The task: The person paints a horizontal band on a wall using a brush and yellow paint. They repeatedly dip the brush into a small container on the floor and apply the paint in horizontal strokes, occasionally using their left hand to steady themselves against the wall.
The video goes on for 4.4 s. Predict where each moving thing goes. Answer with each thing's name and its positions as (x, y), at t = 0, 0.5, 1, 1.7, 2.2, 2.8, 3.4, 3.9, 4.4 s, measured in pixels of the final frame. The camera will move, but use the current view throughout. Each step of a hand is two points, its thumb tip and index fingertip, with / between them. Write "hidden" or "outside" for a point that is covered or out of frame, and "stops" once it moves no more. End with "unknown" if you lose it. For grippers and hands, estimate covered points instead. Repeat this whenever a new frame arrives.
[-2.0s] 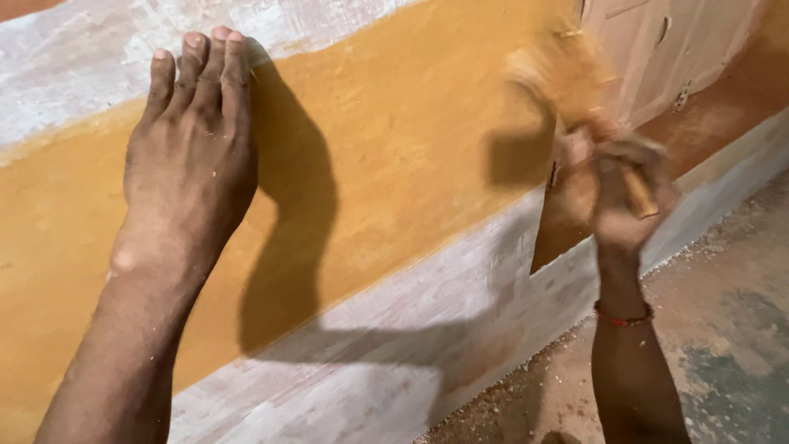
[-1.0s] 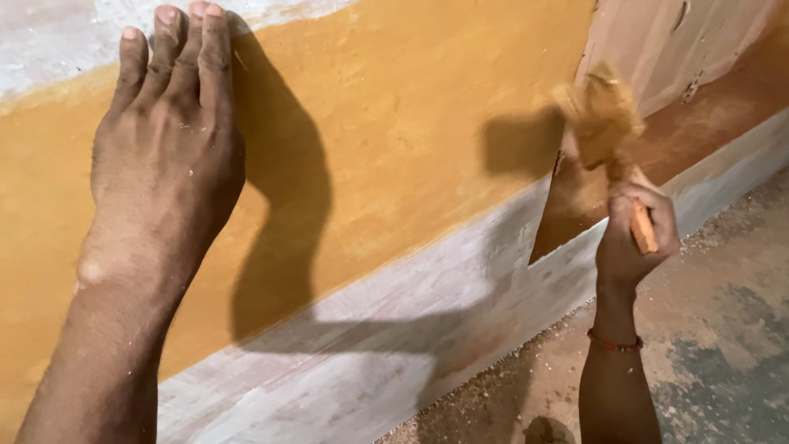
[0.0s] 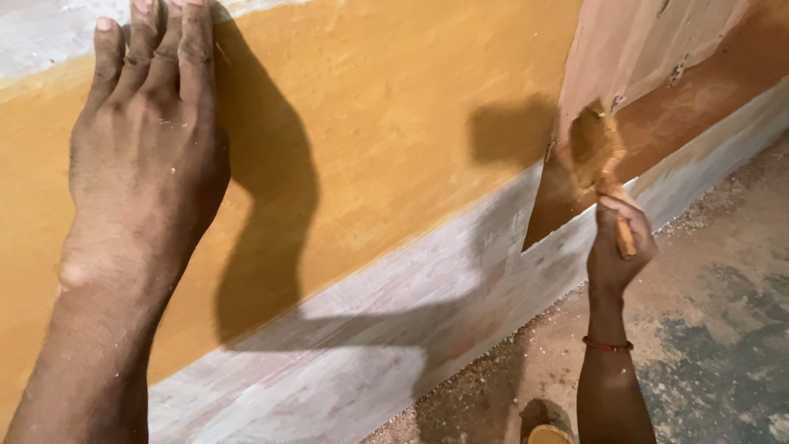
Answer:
paintbrush with orange wooden handle: (604, 175) (419, 284) (552, 204) (529, 206) (334, 316) (381, 256) (450, 225) (288, 281) (365, 252)
left hand: (173, 97)/(183, 0) (165, 105)/(177, 6) (193, 105)/(201, 10) outside (23, 203)/(10, 103) (201, 322)/(61, 269) (120, 341)/outside (92, 362)/outside (78, 367)/outside
right hand: (603, 208)/(603, 203) (464, 312)/(463, 308) (558, 237)/(557, 231) (535, 245)/(533, 243) (386, 338)/(380, 342) (401, 292)/(397, 286) (447, 261)/(449, 259) (338, 322)/(331, 323) (368, 288)/(362, 286)

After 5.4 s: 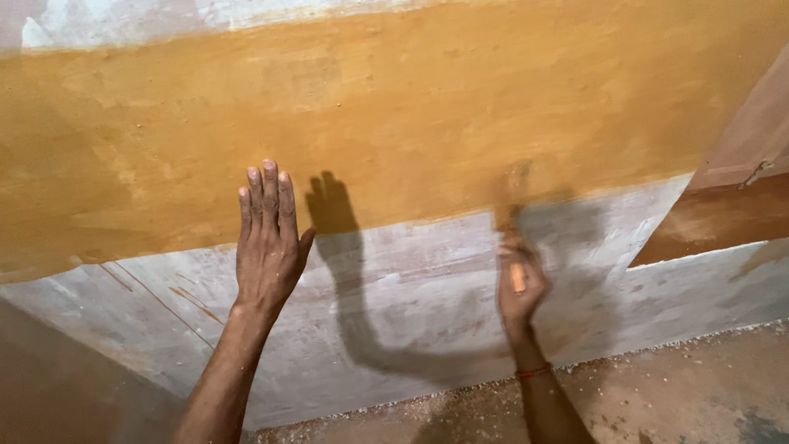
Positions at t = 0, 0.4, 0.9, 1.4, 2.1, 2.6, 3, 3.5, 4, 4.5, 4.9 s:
paintbrush with orange wooden handle: (512, 226) (403, 249) (431, 234) (506, 221) (377, 208) (418, 182) (407, 147) (328, 165) (472, 158) (292, 233) (448, 208)
left hand: (313, 231)/(282, 175) (283, 222)/(247, 162) (244, 230)/(199, 170) (215, 220)/(164, 158) (202, 209)/(163, 157) (223, 205)/(181, 149) (210, 202)/(171, 149) (204, 206)/(174, 156) (203, 215)/(174, 162) (207, 213)/(181, 168) (228, 219)/(195, 169)
right hand: (505, 253)/(504, 249) (410, 281)/(410, 274) (431, 264)/(432, 254) (505, 256)/(501, 252) (397, 250)/(392, 244) (427, 205)/(420, 204) (431, 183)/(423, 180) (329, 196)/(331, 195) (475, 200)/(468, 194) (326, 275)/(318, 276) (448, 242)/(443, 242)

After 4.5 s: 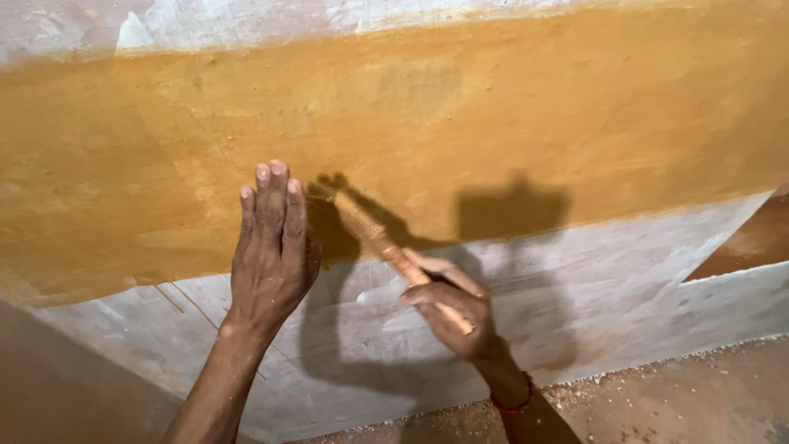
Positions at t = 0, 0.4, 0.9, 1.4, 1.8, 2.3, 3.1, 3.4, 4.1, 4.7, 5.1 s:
paintbrush with orange wooden handle: (386, 249) (551, 224) (457, 261) (477, 262) (347, 298) (474, 292) (458, 282) (545, 294) (453, 279) (218, 288) (435, 227)
left hand: (302, 228)/(292, 181) (319, 234)/(302, 182) (283, 237)/(251, 184) (194, 241)/(127, 188) (195, 254)/(127, 203) (171, 258)/(93, 209) (214, 240)/(155, 187) (224, 247)/(172, 192) (168, 247)/(99, 194) (85, 241)/outside (64, 230)/outside
right hand: (423, 294)/(418, 296) (550, 260)/(547, 260) (459, 294)/(453, 290) (477, 301)/(474, 293) (352, 340)/(344, 342) (472, 333)/(468, 326) (473, 316)/(467, 311) (540, 330)/(543, 324) (456, 320)/(456, 316) (249, 345)/(243, 343) (432, 271)/(427, 263)

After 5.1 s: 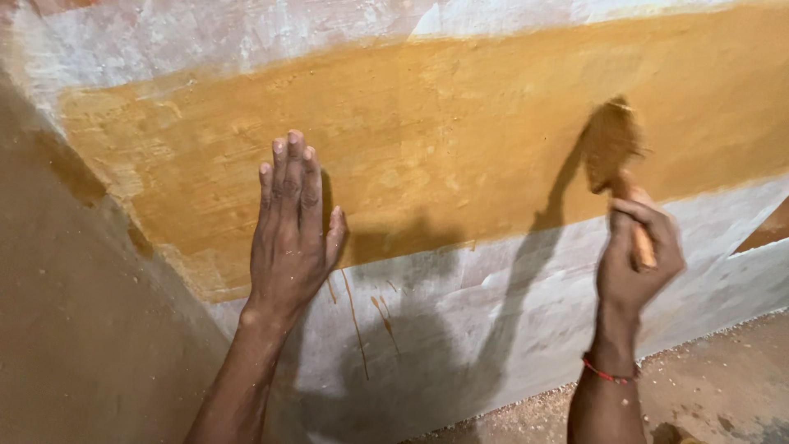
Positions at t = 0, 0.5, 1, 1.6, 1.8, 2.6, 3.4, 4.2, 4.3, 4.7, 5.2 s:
paintbrush with orange wooden handle: (620, 179) (443, 169) (518, 158) (327, 198) (239, 222) (231, 276) (385, 257) (339, 271) (405, 242) (473, 228) (382, 203)
left hand: (336, 209)/(306, 151) (301, 204)/(265, 142) (277, 217)/(222, 161) (169, 307)/(45, 292) (178, 319)/(59, 309) (182, 326)/(66, 315) (187, 286)/(85, 250) (181, 269)/(85, 227) (178, 262)/(82, 219) (185, 251)/(90, 208) (160, 250)/(44, 202)
right hand: (619, 215)/(616, 208) (478, 212)/(472, 206) (521, 186)/(515, 178) (348, 237)/(342, 233) (278, 255)/(273, 255) (267, 303)/(254, 296) (410, 292)/(402, 282) (367, 307)/(363, 309) (425, 268)/(413, 270) (473, 259)/(464, 253) (407, 233)/(399, 222)

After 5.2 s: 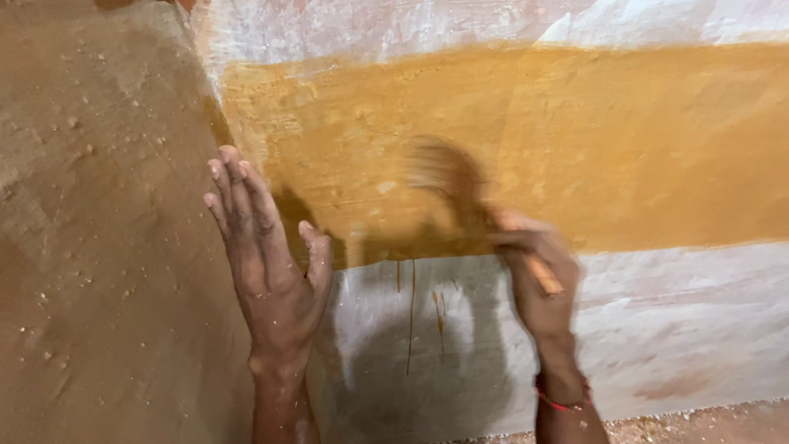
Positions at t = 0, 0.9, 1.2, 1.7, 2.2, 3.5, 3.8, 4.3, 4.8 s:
paintbrush with orange wooden handle: (485, 212) (451, 168) (742, 180) (484, 240) (726, 245) (572, 293) (766, 277) (606, 278) outside
left hand: (296, 224)/(242, 168) (309, 222)/(257, 162) (350, 229)/(332, 163) (403, 216)/(408, 155) (435, 236)/(439, 181) (528, 234)/(540, 181) (533, 240)/(544, 188) (563, 243)/(577, 191) (563, 243)/(577, 192)
right hand: (503, 245)/(499, 233) (477, 203)/(474, 199) (731, 213)/(727, 205) (510, 294)/(509, 291) (718, 272)/(719, 268) (599, 332)/(599, 328) (768, 310)/(770, 303) (639, 314)/(636, 313) outside

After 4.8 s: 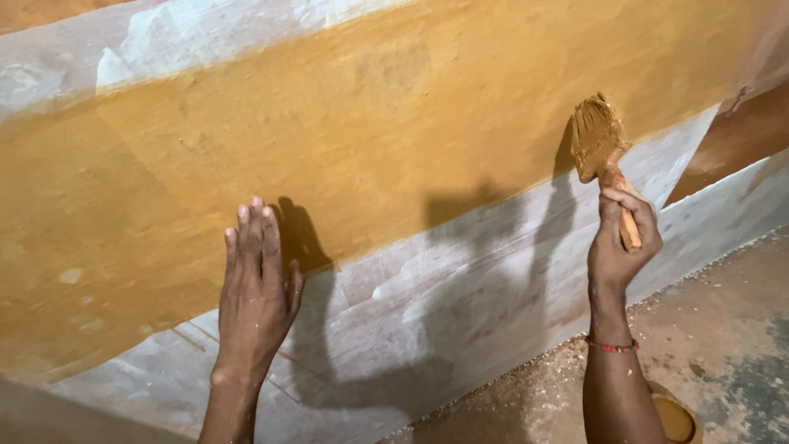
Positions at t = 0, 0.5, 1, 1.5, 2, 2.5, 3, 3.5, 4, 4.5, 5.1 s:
paintbrush with orange wooden handle: (608, 170) (449, 224) (608, 138) (618, 112) (635, 134) (765, 92) (603, 184) outside (628, 189) outside outside
left hand: (295, 264)/(265, 210) (345, 231)/(320, 176) (370, 209)/(350, 152) (412, 178)/(394, 121) (445, 170)/(433, 111) (495, 158)/(493, 96) (553, 136)/(562, 72) (567, 138)/(572, 79) (606, 128)/(617, 67) (602, 134)/(601, 76) (618, 125)/(626, 65)
right hand: (610, 202)/(605, 196) (483, 262)/(480, 260) (607, 170)/(610, 159) (656, 143)/(650, 135) (652, 168)/(645, 169) (780, 136)/(771, 131) (644, 212)/(645, 207) outside (668, 212)/(666, 214) outside outside

